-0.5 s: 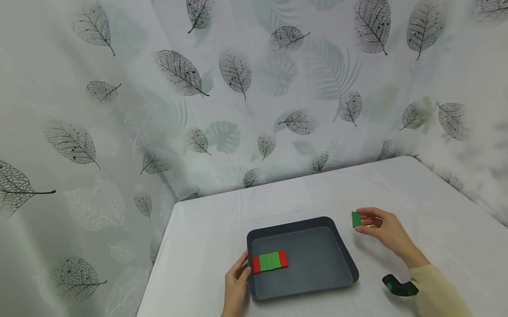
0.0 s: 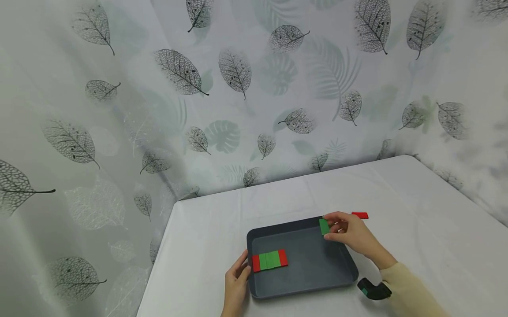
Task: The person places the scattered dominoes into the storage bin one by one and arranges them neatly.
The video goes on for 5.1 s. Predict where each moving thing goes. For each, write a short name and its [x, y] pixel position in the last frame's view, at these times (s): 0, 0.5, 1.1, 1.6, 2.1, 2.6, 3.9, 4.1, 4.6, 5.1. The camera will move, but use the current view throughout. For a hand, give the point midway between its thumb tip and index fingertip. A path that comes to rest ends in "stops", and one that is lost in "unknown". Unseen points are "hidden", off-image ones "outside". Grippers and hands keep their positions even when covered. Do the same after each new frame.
dark green domino: [324, 226] [294, 246] [290, 254] stops
right hand: [326, 228] [296, 247] [292, 257] [292, 258] [293, 254] [353, 214] [360, 217] stops

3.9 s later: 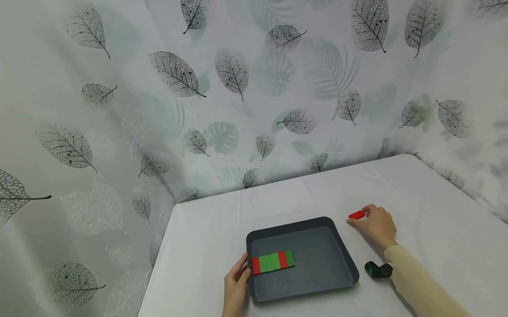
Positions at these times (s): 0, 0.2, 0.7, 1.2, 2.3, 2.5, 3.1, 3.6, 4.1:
red domino: [357, 215] [357, 214] [357, 214] [357, 214] [363, 213] [364, 210] [343, 213] [309, 234] hidden
right hand: [360, 218] [359, 217] [363, 216] [361, 216] [365, 215] [365, 212] [344, 212] [311, 236] unknown

